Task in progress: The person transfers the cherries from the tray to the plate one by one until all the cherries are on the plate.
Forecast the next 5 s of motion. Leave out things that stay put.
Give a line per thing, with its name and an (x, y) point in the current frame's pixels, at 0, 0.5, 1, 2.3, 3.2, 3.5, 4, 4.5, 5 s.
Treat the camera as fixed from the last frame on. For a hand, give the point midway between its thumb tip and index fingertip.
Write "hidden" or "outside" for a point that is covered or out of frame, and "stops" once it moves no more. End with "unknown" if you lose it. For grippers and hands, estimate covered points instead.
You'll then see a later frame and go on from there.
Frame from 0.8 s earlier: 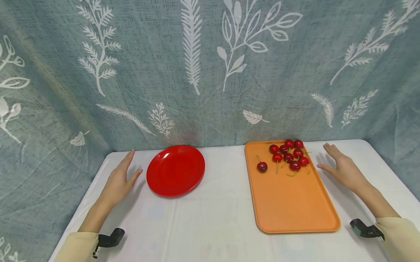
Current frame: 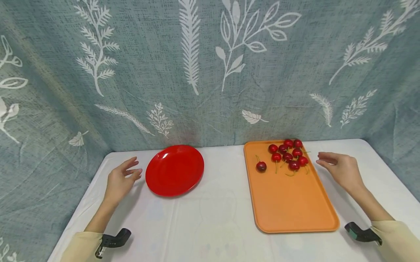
bright red cherry: (303, 161) (303, 161) (303, 161) (303, 161) (306, 158) (302, 155) (293, 154) (284, 158) (275, 153)
left hand: (133, 163) (136, 171) (139, 174) stops
right hand: (307, 158) (304, 161) (301, 167) (297, 168) (301, 165) (298, 161) (290, 160) (280, 162) (271, 157)

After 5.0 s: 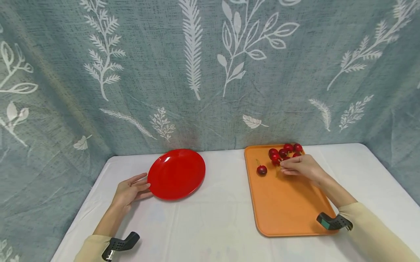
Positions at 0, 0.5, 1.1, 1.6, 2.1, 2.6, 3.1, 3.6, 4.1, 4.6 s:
bright red cherry: (276, 159) (267, 155) (249, 158) (241, 155) (227, 152) (221, 151) (213, 151) (204, 150) (192, 155) (183, 155)
right hand: (271, 162) (265, 161) (248, 164) (240, 161) (225, 157) (219, 157) (211, 156) (201, 156) (189, 159) (178, 160)

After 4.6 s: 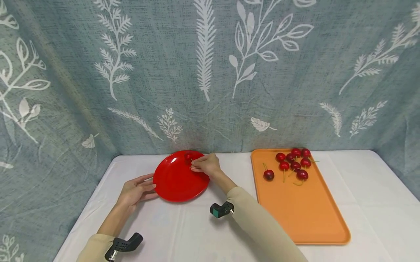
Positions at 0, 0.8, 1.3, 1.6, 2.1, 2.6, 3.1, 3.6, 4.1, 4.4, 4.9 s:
bright red cherry: (189, 156) (181, 161) stops
right hand: (185, 162) (177, 165) (178, 165) (178, 168) (178, 165) (184, 161) (194, 162) (205, 164) (222, 164) (234, 161) (259, 157)

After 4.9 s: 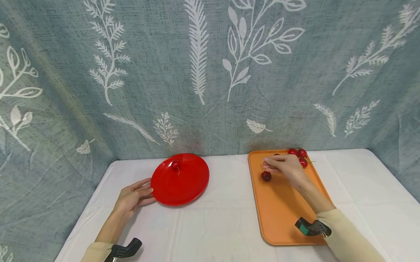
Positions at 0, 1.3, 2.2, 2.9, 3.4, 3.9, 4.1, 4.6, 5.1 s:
dark red cherry: (299, 176) (299, 176) (297, 174) (289, 167) (270, 160) (258, 156) (247, 157) (229, 159) (213, 160)
right hand: (256, 159) (289, 181) (287, 181) (282, 173) (266, 166) (253, 162) (243, 162) (225, 164) (210, 165)

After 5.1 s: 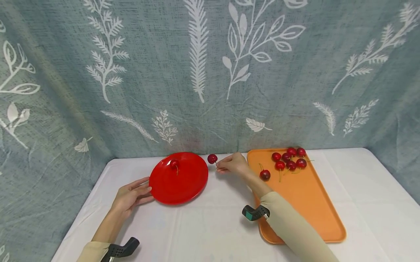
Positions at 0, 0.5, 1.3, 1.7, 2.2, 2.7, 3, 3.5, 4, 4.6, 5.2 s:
dark red cherry: (212, 159) (200, 160) (184, 160) stops
right hand: (209, 164) (196, 165) (181, 164) (179, 165) (179, 166) (190, 155) (204, 154) (225, 155) (248, 157) (275, 166) (274, 171)

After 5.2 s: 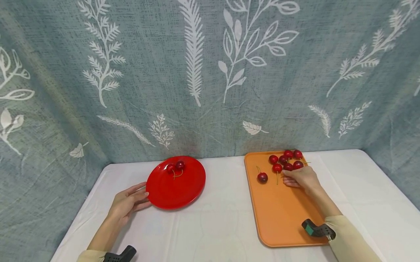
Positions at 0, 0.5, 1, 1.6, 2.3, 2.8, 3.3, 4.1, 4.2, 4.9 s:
dark red cherry: (288, 167) (290, 165) (287, 154) (263, 148) (237, 153) (210, 158) (195, 162) (187, 164) stops
right hand: (271, 172) (276, 171) (273, 161) (253, 157) (228, 161) (202, 168) (186, 170) (180, 171) (180, 171) (191, 164)

